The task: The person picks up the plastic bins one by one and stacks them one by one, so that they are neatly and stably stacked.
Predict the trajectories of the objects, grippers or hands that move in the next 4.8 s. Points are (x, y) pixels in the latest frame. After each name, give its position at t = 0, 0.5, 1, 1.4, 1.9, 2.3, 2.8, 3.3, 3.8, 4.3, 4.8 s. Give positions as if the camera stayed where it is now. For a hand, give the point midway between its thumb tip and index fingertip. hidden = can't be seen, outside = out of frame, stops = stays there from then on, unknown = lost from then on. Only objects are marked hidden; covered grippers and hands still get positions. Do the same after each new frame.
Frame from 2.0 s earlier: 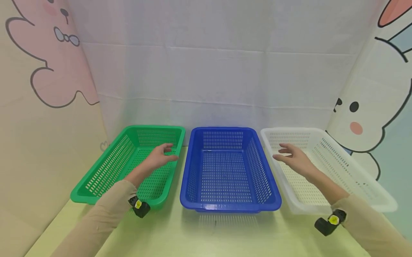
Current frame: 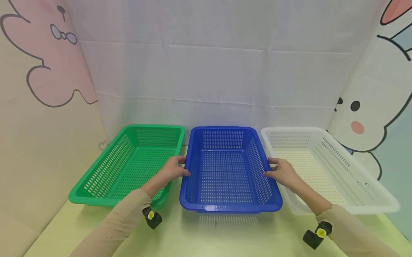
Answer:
blue plastic basket: (227, 170) (227, 170) (227, 169) (227, 168) (224, 163) (221, 159) (217, 154) (217, 153) (209, 150) (199, 149) (187, 151)
left hand: (187, 166) (186, 166) (186, 165) (186, 164) (182, 158) (178, 152) (172, 148) (172, 146) (163, 143) (153, 144) (142, 143)
right hand: (265, 167) (266, 167) (267, 166) (267, 165) (265, 159) (264, 155) (261, 150) (262, 147) (255, 144) (243, 145) (230, 147)

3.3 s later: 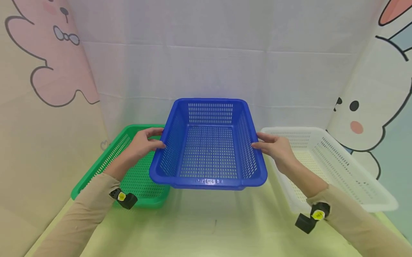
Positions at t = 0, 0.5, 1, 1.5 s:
blue plastic basket: (209, 145) (200, 142) (189, 141) (178, 143)
left hand: (162, 138) (153, 134) (143, 136) (132, 135)
right hand: (254, 139) (246, 136) (234, 137) (221, 138)

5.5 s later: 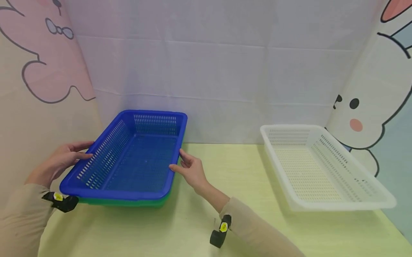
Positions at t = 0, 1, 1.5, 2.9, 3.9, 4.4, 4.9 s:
blue plastic basket: (136, 156) (142, 165) (142, 165) (142, 166) (146, 166) (149, 166) (151, 165)
green plastic basket: (124, 202) (124, 202) (124, 202) (124, 202) (137, 209) (140, 208) (144, 208)
left hand: (95, 149) (100, 158) (101, 158) (103, 160) (107, 160) (110, 161) (113, 161)
right hand: (174, 156) (179, 163) (179, 164) (177, 165) (181, 166) (184, 165) (187, 165)

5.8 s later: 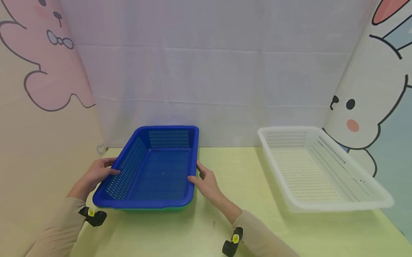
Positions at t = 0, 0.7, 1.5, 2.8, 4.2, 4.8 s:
blue plastic basket: (156, 169) (161, 168) (167, 168) (174, 167) (177, 167) (177, 167)
green plastic basket: (149, 209) (154, 208) (161, 207) (169, 207) stops
left hand: (117, 167) (122, 166) (129, 165) (137, 164) (135, 153) (179, 139)
right hand: (192, 168) (197, 167) (203, 167) unknown

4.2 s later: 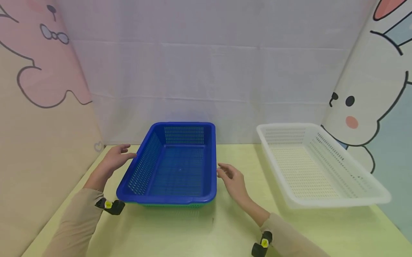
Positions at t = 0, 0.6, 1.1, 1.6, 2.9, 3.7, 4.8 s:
white plastic basket: (313, 165) (313, 165) (313, 165) (313, 165) (312, 165) (312, 165) (299, 159)
left hand: (132, 150) (177, 136) (227, 139) (256, 151) (281, 171) (282, 173) (266, 166)
right hand: (216, 168) (242, 157) (268, 156) (299, 155) (359, 163) (358, 167) (343, 161)

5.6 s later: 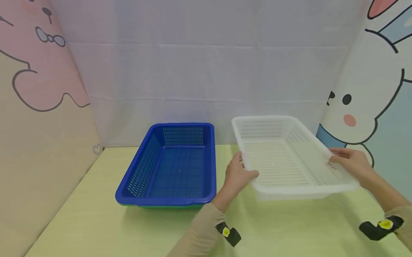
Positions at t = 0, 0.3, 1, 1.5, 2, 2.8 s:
white plastic basket: (283, 156) (279, 155) (263, 145) (250, 144) (244, 138) hidden
left hand: (249, 162) (242, 159) (221, 147) (206, 147) (196, 143) unknown
right hand: (328, 154) (323, 151) (308, 142) (298, 139) (293, 133) unknown

